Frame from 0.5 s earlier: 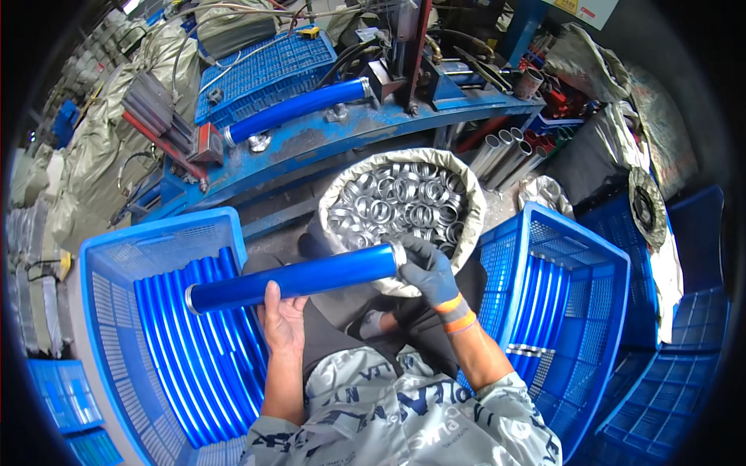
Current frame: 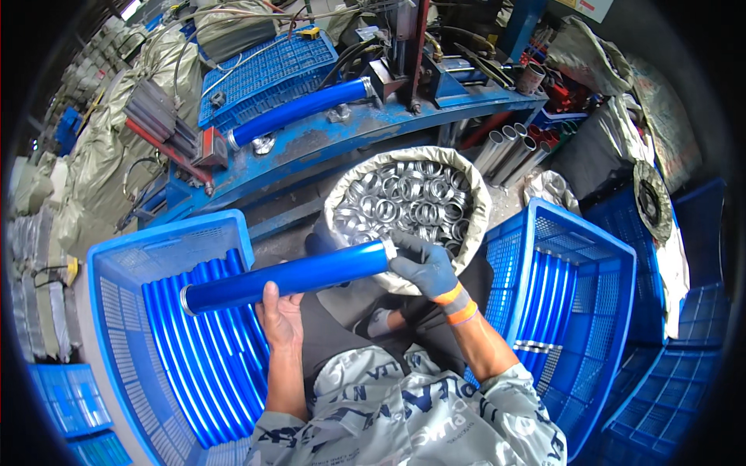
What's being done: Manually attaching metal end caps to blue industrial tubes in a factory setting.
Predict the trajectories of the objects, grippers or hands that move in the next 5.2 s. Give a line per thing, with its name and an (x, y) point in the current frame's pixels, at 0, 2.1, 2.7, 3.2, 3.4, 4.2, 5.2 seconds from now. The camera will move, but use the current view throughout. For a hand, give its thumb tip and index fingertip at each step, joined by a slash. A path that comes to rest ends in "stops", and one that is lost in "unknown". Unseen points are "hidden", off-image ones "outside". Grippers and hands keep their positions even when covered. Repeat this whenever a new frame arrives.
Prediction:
blue metal tube with end caps: (289, 277) (285, 104) stops
blue metal tube with end caps: (300, 108) (587, 389) (549, 391) (541, 386) hidden hidden hidden
grey work glove with orange cuff: (431, 273) (558, 428) (532, 423) (531, 405) (541, 359) (384, 301) (347, 223)
left hand: (271, 282)/(275, 266) (271, 135)/(271, 132) (229, 203)/(225, 200) (243, 250)/(234, 245) (309, 253)/(293, 237) (313, 279)/(318, 266) (286, 192)/(295, 202)
right hand: (395, 263)/(389, 238) (567, 410)/(586, 409) (540, 416)/(554, 415) (537, 394)/(547, 396) (551, 346)/(557, 341) (348, 285)/(313, 281) (441, 341)/(423, 323)

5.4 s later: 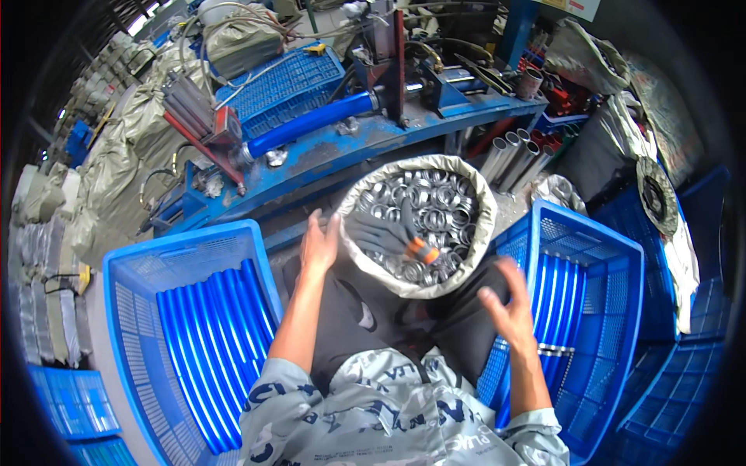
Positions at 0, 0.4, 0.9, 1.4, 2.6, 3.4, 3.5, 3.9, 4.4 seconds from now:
blue metal tube with end caps: (310, 122) (310, 122) (312, 123) (351, 152) (550, 392) hidden hidden hidden hidden
left hand: (336, 215)/(321, 209) (313, 148)/(296, 127) (314, 130)/(310, 112) (376, 172)/(351, 148) (320, 237)/(313, 229) (314, 258)/(305, 248) (320, 272)/(310, 259) (342, 294)/(339, 283) (232, 139)/(230, 136)
right hand: (487, 297)/(503, 268) (511, 281)/(531, 264) (510, 275)/(527, 263) (430, 278)/(460, 223) (532, 415)/(547, 408) (477, 403)/(479, 404) (499, 374)/(500, 373) (511, 337)/(513, 333) (506, 211)/(516, 196)

